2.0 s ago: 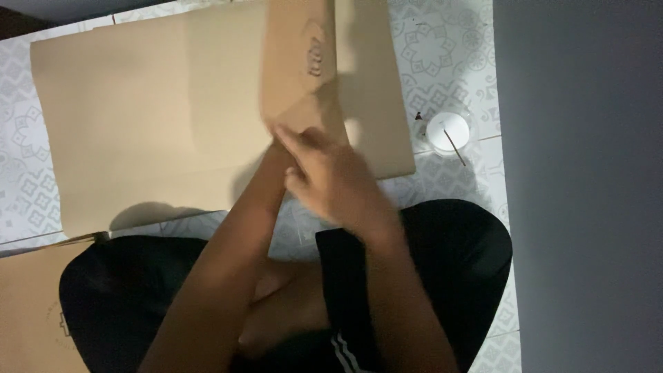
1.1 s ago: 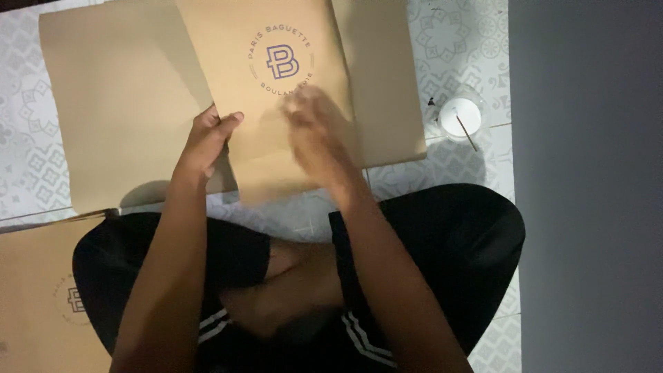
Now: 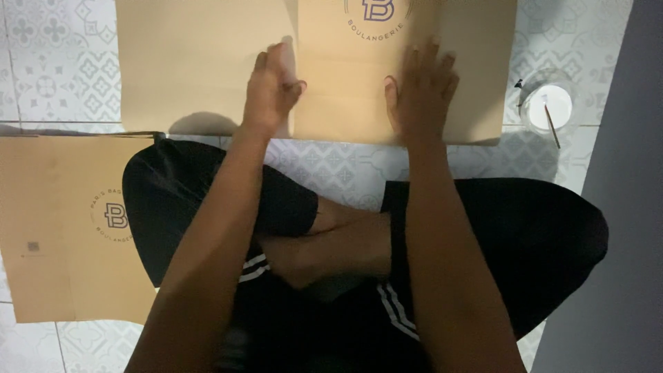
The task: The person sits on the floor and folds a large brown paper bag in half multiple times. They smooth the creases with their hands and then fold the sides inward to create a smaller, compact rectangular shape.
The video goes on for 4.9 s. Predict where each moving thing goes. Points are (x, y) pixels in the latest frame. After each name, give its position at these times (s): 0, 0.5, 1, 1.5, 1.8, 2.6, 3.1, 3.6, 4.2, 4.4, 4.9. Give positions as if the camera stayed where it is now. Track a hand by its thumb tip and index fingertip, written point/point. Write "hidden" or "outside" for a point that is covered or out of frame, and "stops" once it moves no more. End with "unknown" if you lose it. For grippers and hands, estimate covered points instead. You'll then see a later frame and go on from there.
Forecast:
brown paper bag sheet with Paris Baguette logo: (367, 44) (371, 32) (368, 32) (370, 29) (370, 35) (362, 29) (368, 21) (365, 38) (369, 52) stops
left hand: (303, 81)/(285, 38) (363, 130)/(364, 92) (365, 133)/(363, 95) (369, 133)/(365, 92) (365, 135)/(365, 95) (366, 134)/(363, 92) (366, 137)/(362, 95) (362, 150)/(360, 107) (370, 159)/(367, 114) stops
right hand: (390, 78)/(415, 45) (388, 78)/(416, 43) (419, 124)/(417, 100) (422, 102)/(421, 105) (430, 79)/(418, 82) (414, 137)/(416, 141) (415, 60)/(413, 63) outside/(431, 1) outside outside outside

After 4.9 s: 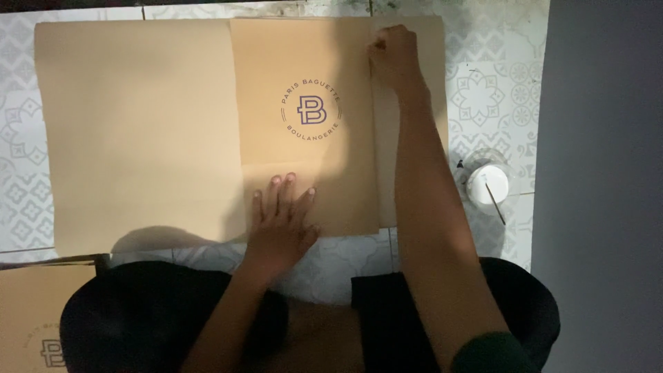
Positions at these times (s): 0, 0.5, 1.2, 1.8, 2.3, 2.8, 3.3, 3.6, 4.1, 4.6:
brown paper bag sheet with Paris Baguette logo: (307, 128) (307, 127) (299, 113) (300, 119) (290, 126) (289, 132) (288, 127) (281, 129) (278, 137) (276, 145)
left hand: (317, 231)/(311, 191) (317, 228)/(310, 188) (307, 211)/(303, 175) (307, 210)/(302, 173) (353, 179)/(363, 154) (352, 178)/(360, 147) (351, 175)/(356, 148) (350, 167)/(354, 137) (349, 131)/(348, 95) (352, 69)/(340, 35)
right hand: (377, 51)/(381, 49) (385, 63)/(389, 70) (371, 132)/(369, 139) (374, 184)/(375, 189) (365, 179)/(373, 194) (368, 197)/(370, 203) (364, 197)/(369, 203) (345, 221)/(344, 191) (348, 225)/(349, 198) (348, 238)/(348, 206)

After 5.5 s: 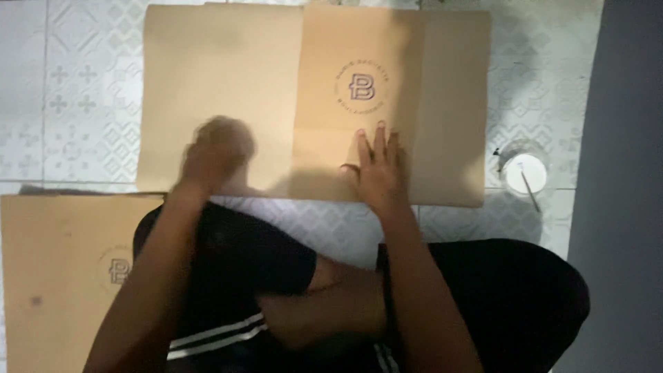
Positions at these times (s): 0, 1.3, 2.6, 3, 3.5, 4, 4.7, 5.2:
brown paper bag sheet with Paris Baguette logo: (357, 104) (354, 98) (343, 99) (348, 90) (347, 89) (344, 89) (343, 107) (345, 107)
left hand: (249, 159)/(246, 137) (290, 131)/(297, 120) (246, 133)/(238, 81) (257, 123)/(257, 83) (253, 137)/(254, 89) (266, 140)/(262, 90) (299, 131)/(288, 96) (298, 124)/(288, 94)
right hand: (345, 169)/(363, 131) (331, 151)/(332, 123) (268, 154)/(270, 121) (282, 111)/(276, 102) (294, 64)/(278, 39) (281, 55)/(279, 48) (307, 139)/(315, 133) (309, 146)/(316, 128)

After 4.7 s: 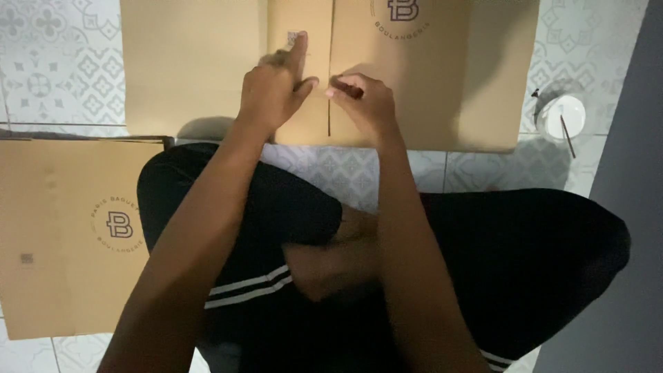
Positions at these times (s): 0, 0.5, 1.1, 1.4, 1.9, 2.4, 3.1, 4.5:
brown paper bag sheet with Paris Baguette logo: (371, 50) (373, 50) (375, 47) (377, 37) (359, 37) (362, 39) (362, 42) (378, 43)
left hand: (314, 80)/(303, 34) (315, 71)/(304, 31) (289, 61)/(269, 17) (250, 28)/(249, 15) (222, 62)/(210, 60) (233, 70)/(220, 4) (218, 69)/(213, 9) (308, 64)/(300, 20)
right hand: (329, 91)/(336, 82) (327, 99)/(335, 77) (331, 101)/(333, 53) (309, 88)/(318, 42) (266, 115)/(262, 78) (259, 116)/(261, 73) (263, 131)/(259, 90) (319, 91)/(328, 79)

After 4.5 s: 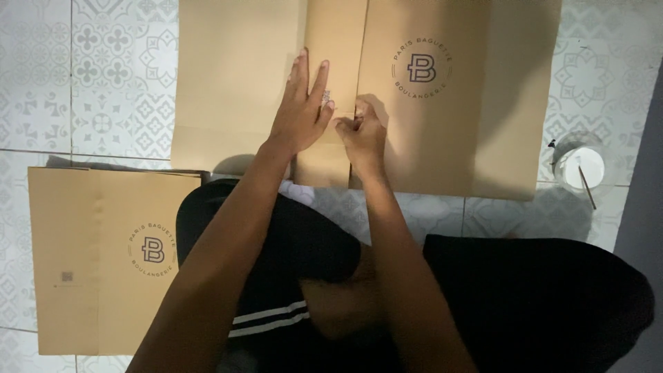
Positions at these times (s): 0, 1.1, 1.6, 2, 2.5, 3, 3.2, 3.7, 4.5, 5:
brown paper bag sheet with Paris Baguette logo: (394, 83) (389, 99) (385, 93) (385, 91) (384, 96) (380, 101) (379, 102) (380, 103) (380, 104) (394, 94)
left hand: (331, 99)/(327, 63) (306, 107)/(301, 97) (301, 151)/(292, 104) (301, 152)/(294, 108) (294, 162)/(292, 137) (334, 196)/(321, 168) (338, 200)/(329, 169) (343, 202)/(332, 175) (339, 202)/(330, 179) (306, 152)/(300, 135)
right hand: (340, 122)/(349, 112) (334, 125)/(344, 99) (334, 126)/(331, 94) (333, 133)/(333, 101) (327, 135)/(298, 116) (310, 144)/(294, 120) (304, 142)/(295, 114) (293, 145)/(294, 105) (298, 141)/(297, 105) (347, 109)/(353, 109)

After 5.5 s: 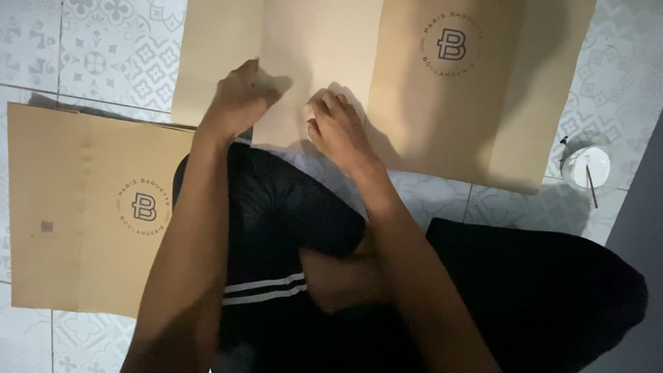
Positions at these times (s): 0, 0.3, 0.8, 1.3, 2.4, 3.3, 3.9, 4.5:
brown paper bag sheet with Paris Baguette logo: (404, 66) (401, 69) (400, 70) (403, 71) (407, 68) (414, 74) stops
left hand: (283, 89)/(261, 73) (280, 88)/(269, 64) (285, 82)/(288, 55) (288, 95)/(289, 44) (294, 87)/(308, 66) (311, 93)/(325, 60) (341, 106)/(347, 68) (319, 97)/(321, 91)
right hand: (315, 121)/(313, 109) (318, 104)/(314, 111) (328, 102)/(315, 105) (330, 137)/(312, 109) (320, 137)/(317, 94) (307, 129)/(317, 93) (363, 103)/(342, 94) (370, 100)/(365, 100)

